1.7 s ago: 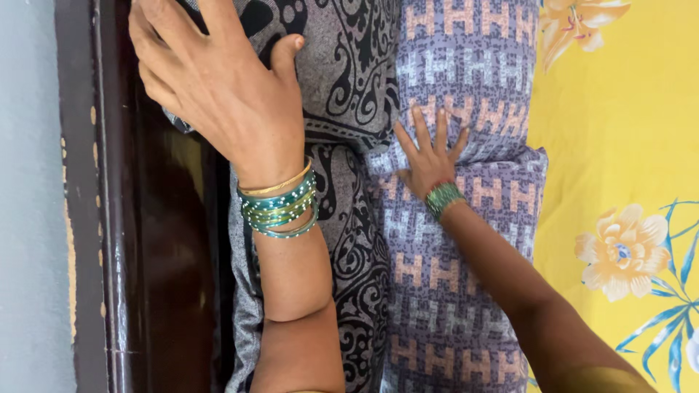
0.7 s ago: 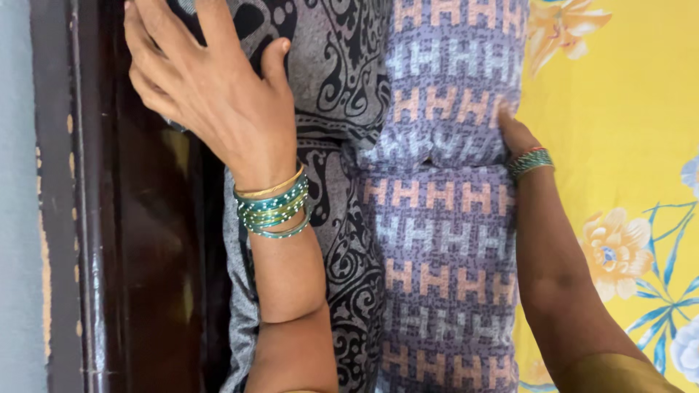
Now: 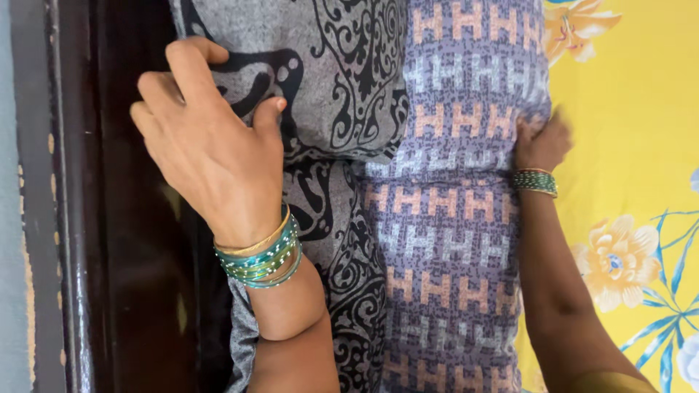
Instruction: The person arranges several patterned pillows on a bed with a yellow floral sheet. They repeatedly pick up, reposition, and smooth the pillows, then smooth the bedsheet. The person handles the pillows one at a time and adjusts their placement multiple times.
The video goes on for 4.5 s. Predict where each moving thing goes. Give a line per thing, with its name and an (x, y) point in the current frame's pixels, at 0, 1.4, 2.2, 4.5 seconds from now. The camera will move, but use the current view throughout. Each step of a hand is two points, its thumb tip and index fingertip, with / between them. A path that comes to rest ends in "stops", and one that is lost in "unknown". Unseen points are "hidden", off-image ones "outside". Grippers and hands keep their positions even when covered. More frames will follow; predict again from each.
purple H-patterned pillow: (475, 66) (479, 35) stops
grey pillow with black ornate pattern: (306, 60) outside stops
left hand: (274, 103)/(210, 61) (451, 7)/outside (410, 121)/(370, 99) (389, 136)/(359, 111)
right hand: (521, 116)/(566, 99) (422, 138)/(436, 105) (414, 35)/outside (446, 5)/outside

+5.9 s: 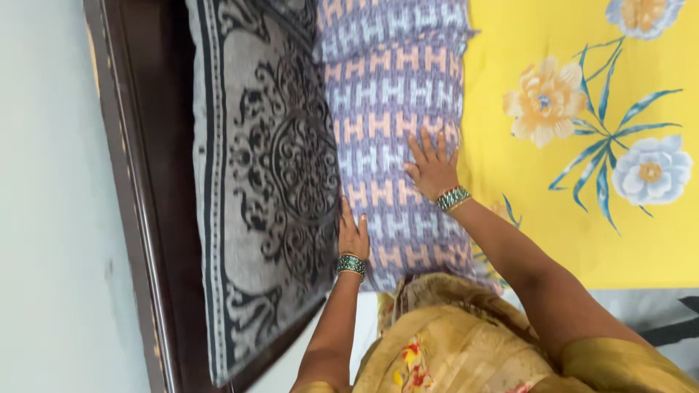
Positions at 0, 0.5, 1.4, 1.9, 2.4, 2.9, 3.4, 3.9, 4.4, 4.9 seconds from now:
purple H-patterned pillow: (399, 158) (399, 158) (397, 184) (397, 173) (397, 176) (399, 179) (397, 176) (393, 178) (395, 171) (395, 171)
left hand: (364, 216)/(340, 197) (381, 284)/(351, 268) (383, 313)/(385, 275) (381, 316)/(385, 276) (390, 290)/(382, 267) (377, 306)/(384, 272) (398, 297)/(385, 275) (428, 304)/(414, 274) (421, 295)/(385, 284) (450, 284)/(430, 255)
right hand: (407, 166)/(412, 137) (453, 278)/(439, 255) (444, 320)/(444, 310) (456, 280)/(467, 272) (438, 290)/(443, 259) (436, 317)/(428, 282) (450, 308)/(446, 284) (502, 306)/(492, 290) (525, 292)/(518, 271) (555, 297)/(552, 274)

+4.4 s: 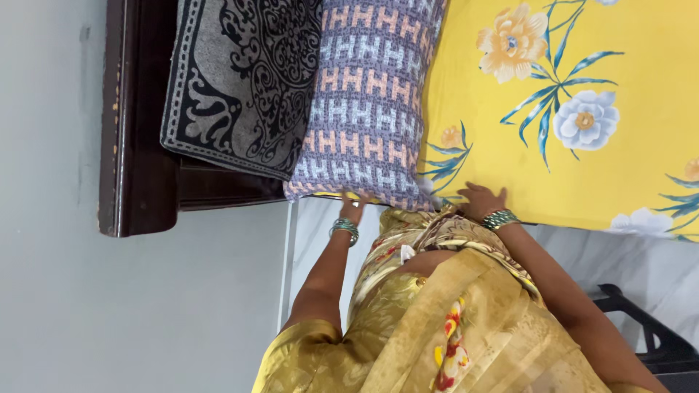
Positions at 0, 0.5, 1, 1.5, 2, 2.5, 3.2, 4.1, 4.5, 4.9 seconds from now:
left hand: (370, 194)/(340, 185) (397, 188)/(386, 157) (529, 149)/(544, 147) outside outside outside outside outside outside outside
right hand: (459, 207)/(458, 191) (483, 213)/(486, 196) (633, 171)/(592, 156) outside outside outside outside outside outside outside

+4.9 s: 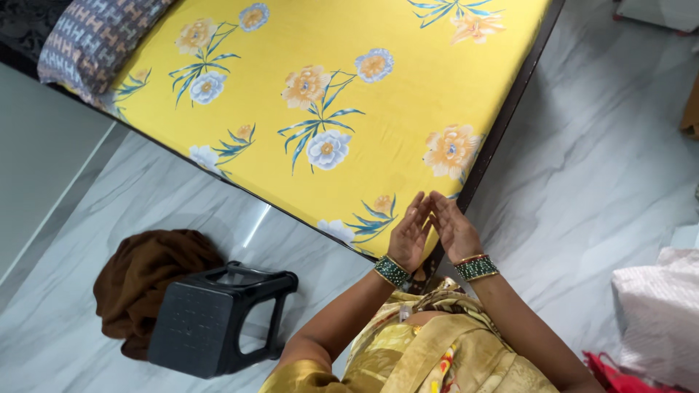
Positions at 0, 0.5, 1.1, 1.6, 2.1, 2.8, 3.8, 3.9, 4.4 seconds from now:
left hand: (412, 208)/(421, 192) (527, 222)/(520, 200) (554, 133)/(547, 115) (567, 25)/(559, 16) outside outside outside outside outside
right hand: (454, 200)/(434, 193) (568, 202)/(536, 197) (623, 113)/(578, 108) outside/(589, 6) outside outside outside outside outside

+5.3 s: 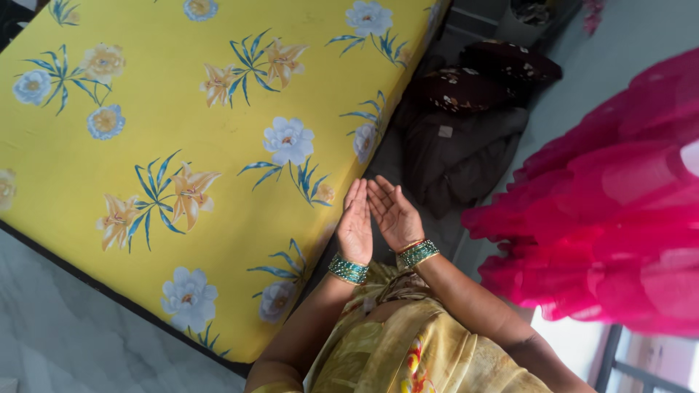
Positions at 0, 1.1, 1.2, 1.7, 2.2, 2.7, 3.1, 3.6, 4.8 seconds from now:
left hand: (349, 202)/(358, 178) (292, 54)/(290, 45) (295, 40)/(293, 32) outside (320, 15)/(320, 13) (361, 6)/(361, 14) outside outside outside
right hand: (400, 184)/(378, 176) (319, 33)/(305, 38) (320, 17)/(306, 23) outside (354, 4)/(348, 13) outside outside outside outside

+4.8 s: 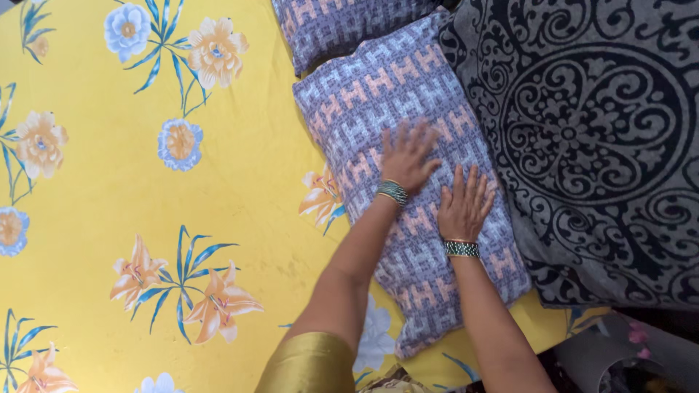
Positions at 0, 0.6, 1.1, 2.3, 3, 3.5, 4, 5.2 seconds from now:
purple H-patterned pillow: (413, 180) (413, 180) (413, 180) (413, 174) (405, 184) (400, 168) (397, 176) (424, 199)
grey pillow with black ornate pattern: (570, 133) (570, 133) (570, 133) (570, 127) (574, 142) (577, 152) (577, 152) (587, 133)
left hand: (438, 161)/(433, 129) (452, 171)/(457, 139) (389, 190)/(355, 163) (441, 295)/(391, 259) (428, 305)/(418, 274) (401, 276)/(365, 243) (387, 204)/(368, 188) (478, 292)/(477, 234)
right hand: (444, 189)/(459, 166) (442, 186)/(456, 163) (440, 184)/(456, 160) (693, 95)/outside unknown

